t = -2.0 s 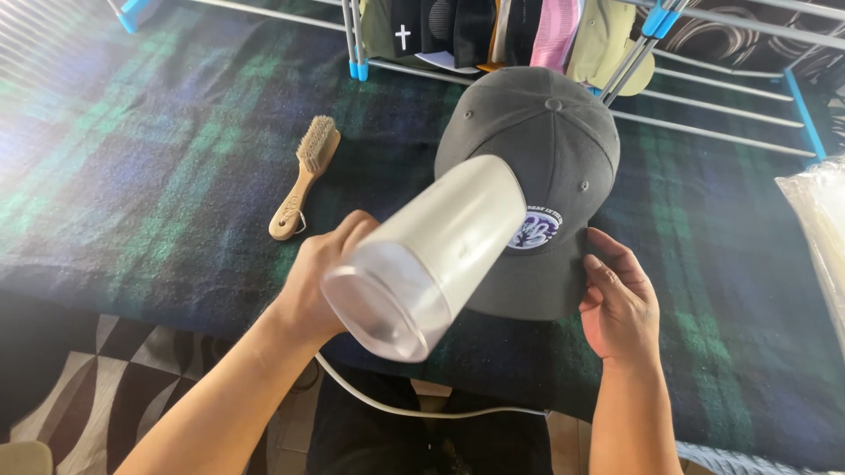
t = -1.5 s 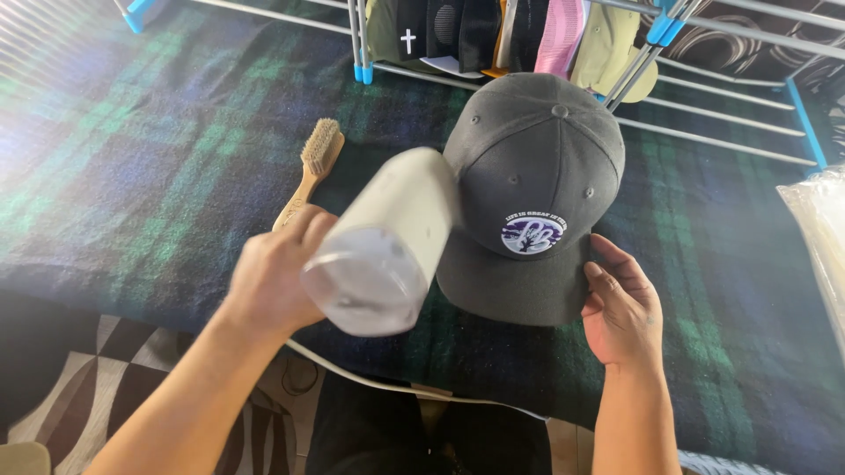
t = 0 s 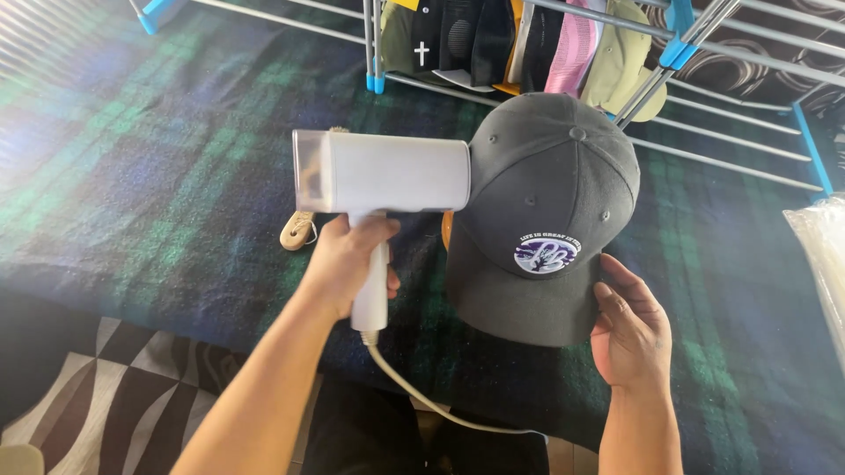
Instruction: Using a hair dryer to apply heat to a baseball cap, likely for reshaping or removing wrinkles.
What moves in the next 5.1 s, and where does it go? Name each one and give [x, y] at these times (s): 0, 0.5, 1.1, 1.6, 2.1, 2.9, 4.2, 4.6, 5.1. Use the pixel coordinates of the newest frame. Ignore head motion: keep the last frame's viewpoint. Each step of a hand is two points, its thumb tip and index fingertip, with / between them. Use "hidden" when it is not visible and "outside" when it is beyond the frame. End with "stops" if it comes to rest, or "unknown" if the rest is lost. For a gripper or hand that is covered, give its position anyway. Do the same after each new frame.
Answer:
white handheld steamer: [378, 182] [476, 103] [506, 255] [408, 279] [580, 204] [701, 130] [789, 268] [765, 120] [693, 251]
gray baseball cap with purple logo: [544, 214] [543, 223] [553, 141] [543, 212] [544, 214] [547, 221] [536, 213] stops
left hand: [395, 221]/[386, 241] [438, 152]/[426, 150] [462, 251]/[453, 196] [370, 269]/[363, 250] [556, 304]/[521, 216] [476, 316]/[472, 281] [457, 288]/[442, 252] stops
right hand: [598, 287]/[604, 260] [600, 285]/[601, 259] [601, 285]/[599, 267] [597, 294]/[605, 267] [601, 372]/[581, 282] [724, 177]/[713, 158] [737, 285]/[736, 323] [749, 180]/[749, 176] [674, 269]/[665, 293]

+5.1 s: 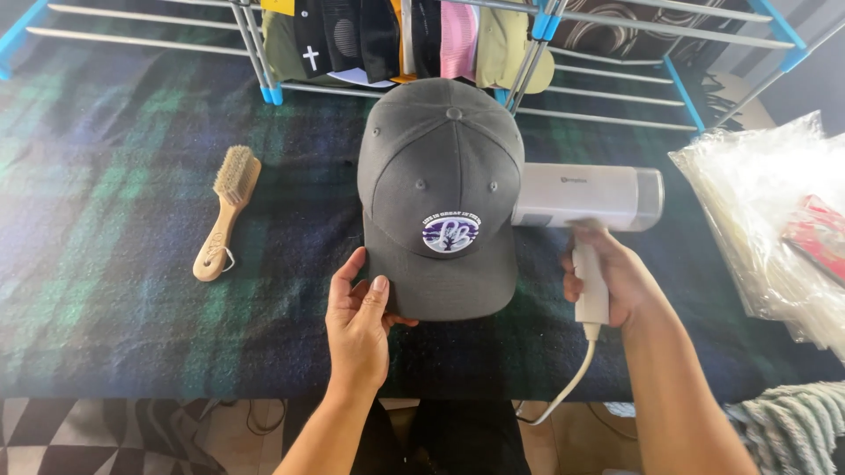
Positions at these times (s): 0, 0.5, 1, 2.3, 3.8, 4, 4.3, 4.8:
white handheld steamer: [588, 205] [598, 187] [575, 181] [571, 144] [646, 161] [630, 161] [617, 168] [604, 169]
gray baseball cap with purple logo: [441, 198] [442, 199] [440, 191] [445, 188] [374, 195] [414, 176] [452, 158] [455, 149]
left hand: [380, 280]/[366, 251] [377, 282]/[363, 253] [401, 285]/[393, 265] [403, 297]/[402, 282] outside unknown
right hand: [575, 224]/[573, 246] [580, 214]/[573, 238] [563, 199]/[560, 213] [579, 170]/[556, 183] [646, 188]/[620, 195] [632, 189]/[601, 195] [619, 196]/[594, 195] [608, 198]/[580, 201]

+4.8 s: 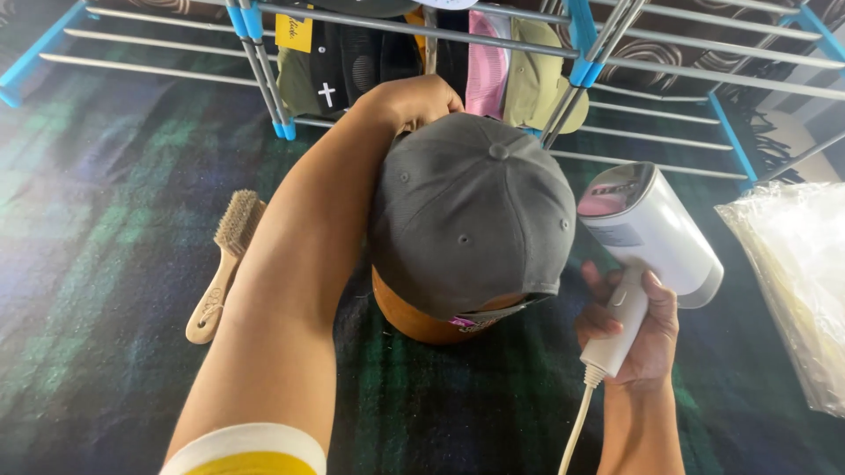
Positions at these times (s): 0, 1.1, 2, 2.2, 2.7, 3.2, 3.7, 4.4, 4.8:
white handheld steamer: [647, 244] [667, 235] [675, 248] [762, 245] [729, 230] [799, 194] [785, 213] [743, 242] [679, 181]
gray baseball cap with purple logo: [475, 208] [461, 216] [461, 216] [460, 217] [446, 240] [452, 264] [467, 234] [450, 257] [450, 257]
left hand: [450, 140]/[460, 135] [341, 194]/[333, 177] [429, 314]/[402, 265] [479, 345]/[490, 331] [473, 371]/[491, 348] [447, 355]/[451, 330] [508, 157]/[490, 149] [438, 95]/[431, 116] [373, 305]/[366, 257]
right hand: [650, 277]/[616, 278] [670, 278]/[624, 274] [656, 282]/[609, 282] [692, 290]/[672, 292] [689, 322]/[680, 349] [748, 281]/[751, 326] [753, 266]/[742, 284] [708, 293]/[696, 317] [642, 257]/[660, 231]

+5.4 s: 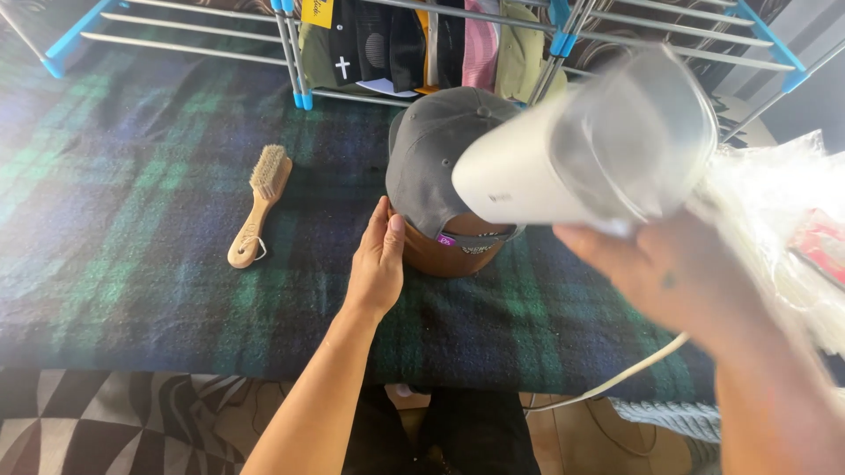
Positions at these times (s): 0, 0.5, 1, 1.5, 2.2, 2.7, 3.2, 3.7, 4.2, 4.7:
white handheld steamer: [588, 152] [629, 107] [622, 237] [641, 191] [623, 252] [628, 261] [588, 72] [616, 76] [630, 169] [621, 68]
gray baseball cap with purple logo: [442, 161] [442, 161] [442, 161] [442, 161] [442, 161] [442, 161] [457, 164] [465, 156] stops
left hand: [399, 218]/[384, 198] [401, 218]/[381, 193] [402, 217]/[380, 179] [403, 218]/[381, 182] [402, 218]/[375, 182] [362, 155]/[373, 163] [404, 138]/[413, 133] [399, 151]/[414, 135] [391, 149]/[403, 133] [388, 158]/[386, 141]
right hand: [562, 227]/[586, 188] [606, 182]/[611, 183] [581, 267]/[564, 306] [611, 221]/[604, 244] [598, 273]/[585, 284] [598, 287]/[592, 288] [577, 138]/[588, 110] [621, 105]/[615, 123] [625, 190]/[620, 205] [622, 111]/[625, 111]

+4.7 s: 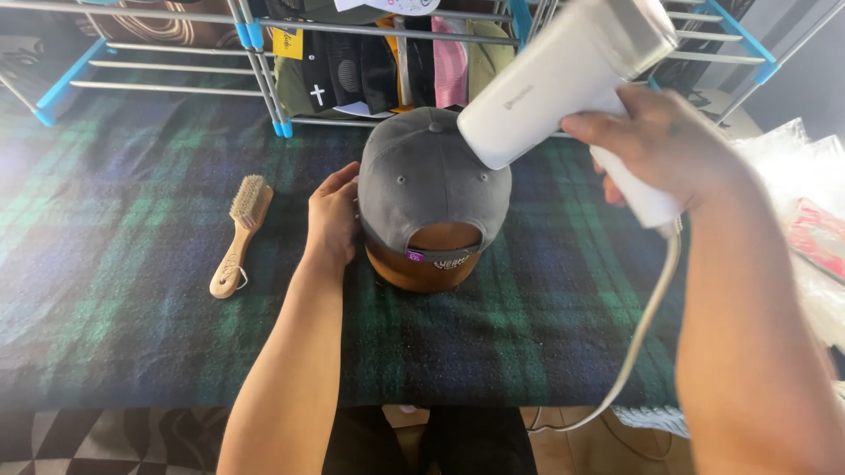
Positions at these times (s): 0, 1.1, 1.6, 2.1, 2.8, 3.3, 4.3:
white handheld steamer: [568, 86] [562, 75] [567, 184] [602, 194] [551, 99] [581, 137] [602, 156]
right hand: [571, 127]/[579, 125] [568, 104]/[583, 125] [573, 196]/[554, 218] [587, 221]/[579, 238] [546, 160]/[562, 164] [574, 202]/[590, 209] [589, 186]/[581, 206]

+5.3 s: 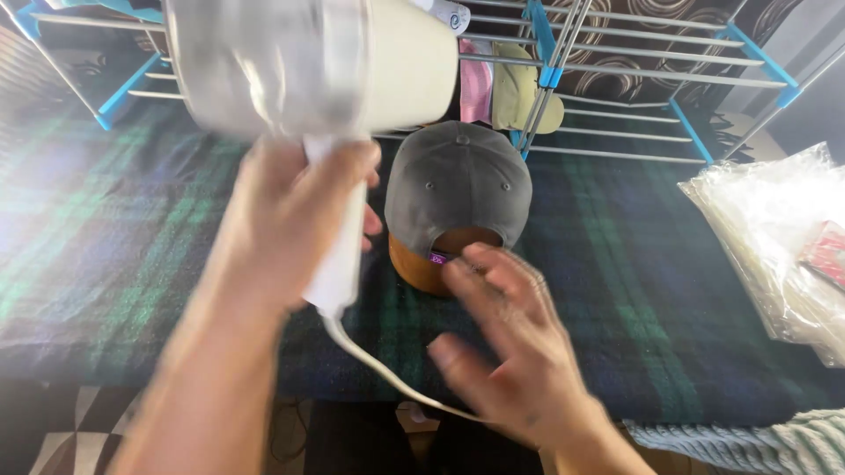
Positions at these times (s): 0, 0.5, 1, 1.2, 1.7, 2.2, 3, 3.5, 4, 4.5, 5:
white handheld steamer: [314, 79] [498, 100] [535, 216] [466, 227] [438, 114] [356, 278] [318, 242] [421, 83] [326, 172] [323, 182] [317, 232]
gray baseball cap with purple logo: [458, 185] [464, 206] [451, 157] [464, 141] [473, 210] [467, 188] [468, 185] [465, 192] [464, 188] [470, 187] [472, 188]
left hand: [383, 159]/[389, 177] [472, 133]/[430, 120] [462, 262]/[435, 234] [415, 285]/[390, 256] [416, 175]/[398, 175] [378, 293]/[375, 291] [349, 266]/[348, 287] [403, 98]/[365, 77] [330, 196]/[330, 221] [342, 214]/[339, 237] [333, 252]/[328, 269]
right hand: [449, 335]/[461, 266] [544, 202]/[538, 190] [543, 208]/[535, 189] [540, 211]/[532, 194] [545, 194]/[533, 188] [550, 198]/[533, 186] [546, 201]/[531, 184] [544, 197]/[529, 183] [542, 199]/[523, 183] [546, 202]/[528, 188] [560, 198]/[544, 187]

